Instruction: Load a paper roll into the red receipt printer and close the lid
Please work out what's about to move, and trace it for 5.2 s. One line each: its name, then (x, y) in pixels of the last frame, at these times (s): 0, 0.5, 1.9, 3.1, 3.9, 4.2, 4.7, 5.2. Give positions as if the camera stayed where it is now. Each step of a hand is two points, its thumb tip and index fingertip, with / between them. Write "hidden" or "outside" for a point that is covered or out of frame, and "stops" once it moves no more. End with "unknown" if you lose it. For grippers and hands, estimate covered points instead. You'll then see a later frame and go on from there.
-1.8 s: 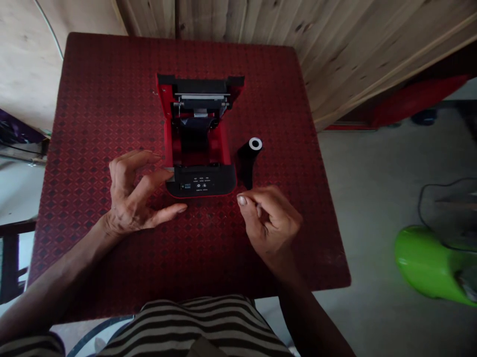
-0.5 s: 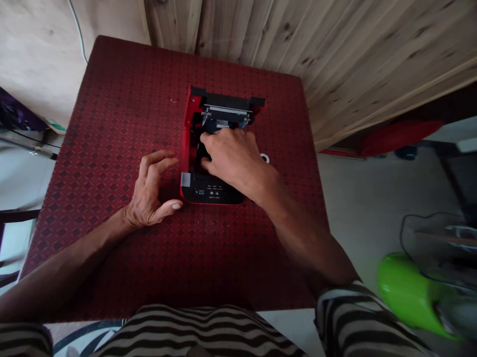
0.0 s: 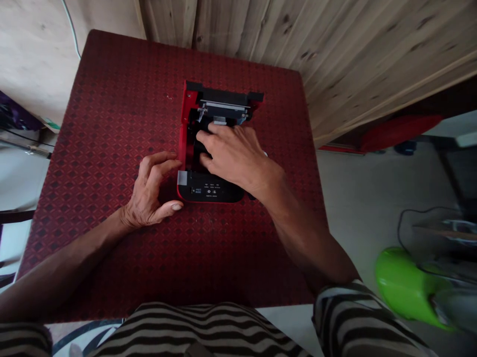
black paper roll with white end: hidden hidden (374, 142) (283, 157) stops
black paper roll with white end: (262, 157) (262, 157) (262, 157) (262, 157) (306, 164) (245, 192) (222, 193) (218, 178)
left hand: (182, 209)/(182, 162) (197, 211)/(183, 151) (194, 207)/(182, 151) (194, 203)/(185, 149) (194, 213)/(175, 140) (236, 225)/(235, 178) (210, 217)/(213, 211) (212, 205)/(211, 179)
right hand: (205, 149)/(197, 143) (205, 150)/(198, 142) (389, 120)/(313, 119) (283, 162)/(302, 148) (300, 168)/(295, 143) (237, 215)/(252, 164) (264, 165)/(249, 158) (200, 207)/(210, 165)

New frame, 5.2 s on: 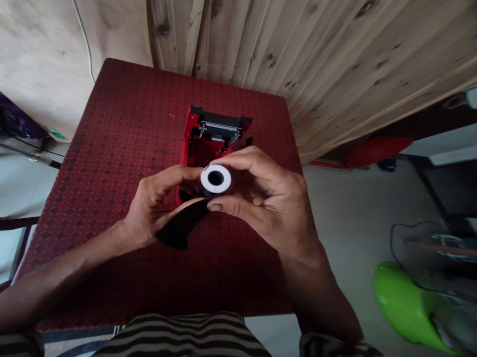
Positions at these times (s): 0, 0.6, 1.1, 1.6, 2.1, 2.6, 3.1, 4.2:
red and black receipt printer with hinged lid: (214, 142) (214, 142) (214, 142) (214, 142) (214, 142) (214, 142) (214, 142) (210, 166)
black paper roll with white end: (215, 181) (205, 175) (212, 168) (205, 168) stops
left hand: (210, 206)/(210, 183) (211, 191)/(205, 179) (166, 173)/(166, 160) (195, 206)/(196, 179) (206, 207)/(204, 181) (172, 180)/(176, 163) (193, 121)/(194, 87) (204, 205)/(208, 179)
right hand: (201, 204)/(209, 171) (201, 191)/(190, 166) (213, 171)/(203, 165) (204, 170)/(200, 171) (204, 166)/(196, 165) (208, 185)/(203, 186) (219, 185)/(206, 186) (220, 203)/(205, 201)

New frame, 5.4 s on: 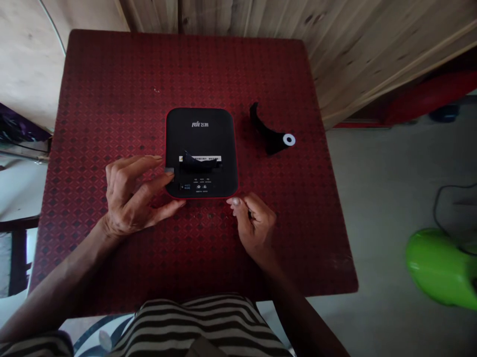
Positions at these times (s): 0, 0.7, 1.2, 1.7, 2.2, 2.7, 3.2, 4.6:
black paper roll with white end: (193, 154) (193, 154) (193, 154) (193, 153) (194, 152) (194, 151) (197, 152) (246, 151)
left hand: (182, 200)/(178, 177) (185, 196)/(175, 174) (172, 210)/(151, 154) (190, 211)/(160, 144) (191, 208)/(164, 144) (191, 207)/(165, 145) (190, 207)/(166, 145) (187, 201)/(164, 143)
right hand: (234, 198)/(231, 214) (246, 195)/(238, 197) (192, 140)/(185, 143) (196, 141)/(186, 144) (193, 146)/(184, 140) (198, 153)/(189, 154) (199, 152)/(186, 156) (261, 156)/(246, 136)

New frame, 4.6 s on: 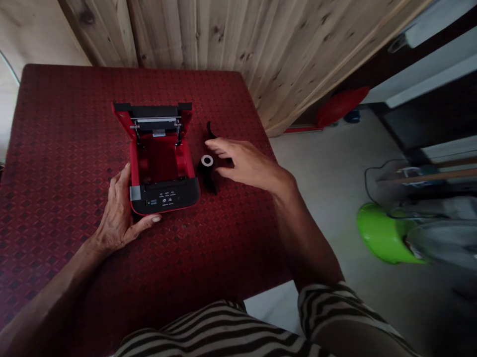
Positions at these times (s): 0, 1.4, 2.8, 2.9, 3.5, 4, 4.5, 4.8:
red and black receipt printer with hinged lid: (160, 152) (160, 152) (160, 152) (160, 152) (160, 152) (160, 152) (161, 149) (163, 163)
black paper roll with white end: hidden (224, 207) (164, 174) (170, 169) (166, 168) (163, 167) (161, 173) (161, 173)
left hand: (159, 215)/(130, 164) (161, 217)/(132, 165) (150, 218)/(146, 209) (153, 221)/(152, 218) (147, 225)/(152, 238) (114, 189)/(119, 196) (108, 107)/(134, 101) (122, 131)/(145, 131)
right hand: (219, 166)/(205, 151) (203, 246)/(194, 202) (165, 172)/(161, 162) (167, 172)/(162, 164) (167, 168)/(163, 165) (167, 166)/(163, 166) (167, 202)/(161, 196) (175, 198)/(163, 201)

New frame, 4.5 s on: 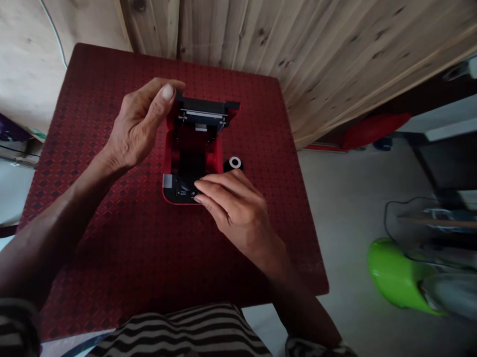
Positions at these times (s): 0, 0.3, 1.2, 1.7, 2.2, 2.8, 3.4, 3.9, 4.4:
red and black receipt printer with hinged lid: (198, 142) (199, 156) (196, 159) (196, 139) stops
left hand: (172, 90)/(184, 89) (181, 116)/(190, 120) (193, 219)/(190, 172) (171, 208)/(169, 179) (175, 208)/(171, 183) (178, 206)/(169, 181) (170, 210)/(151, 160) (171, 214)/(150, 152) (175, 212)/(157, 153)
right hand: (197, 194)/(191, 188) (206, 192)/(192, 192) (207, 196)/(195, 193) (234, 221)/(223, 224) (221, 214)/(217, 227) (224, 213)/(219, 227) (204, 157)/(188, 159) (189, 148)/(180, 150) (190, 151)/(179, 148)

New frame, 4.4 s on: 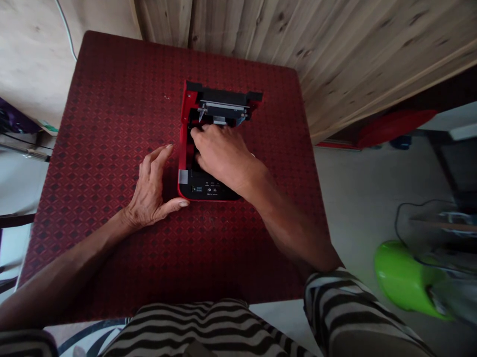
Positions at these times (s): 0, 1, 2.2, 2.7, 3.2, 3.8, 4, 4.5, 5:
red and black receipt printer with hinged lid: (214, 127) (214, 127) (214, 127) (214, 127) (214, 127) (214, 127) (214, 127) (214, 127) (215, 153)
black paper roll with white end: hidden (238, 152) (292, 164) stops
black paper roll with white end: (251, 162) (251, 162) (251, 162) (266, 162) (214, 156) (208, 155) (207, 154) (205, 163) (205, 163)
left hand: (190, 209)/(173, 147) (188, 210)/(172, 147) (187, 206)/(177, 146) (187, 208)/(178, 149) (185, 208)/(179, 154) (186, 208)/(180, 154) (186, 207)/(180, 153) (164, 164)/(160, 111) (204, 117)/(214, 123)
right hand: (204, 145)/(192, 142) (232, 161)/(223, 143) (272, 169)/(288, 150) (252, 162)/(256, 156) (219, 163)/(211, 151) (209, 154)/(204, 157) (208, 155)/(202, 157) (219, 163)/(211, 170) (228, 187)/(214, 183)

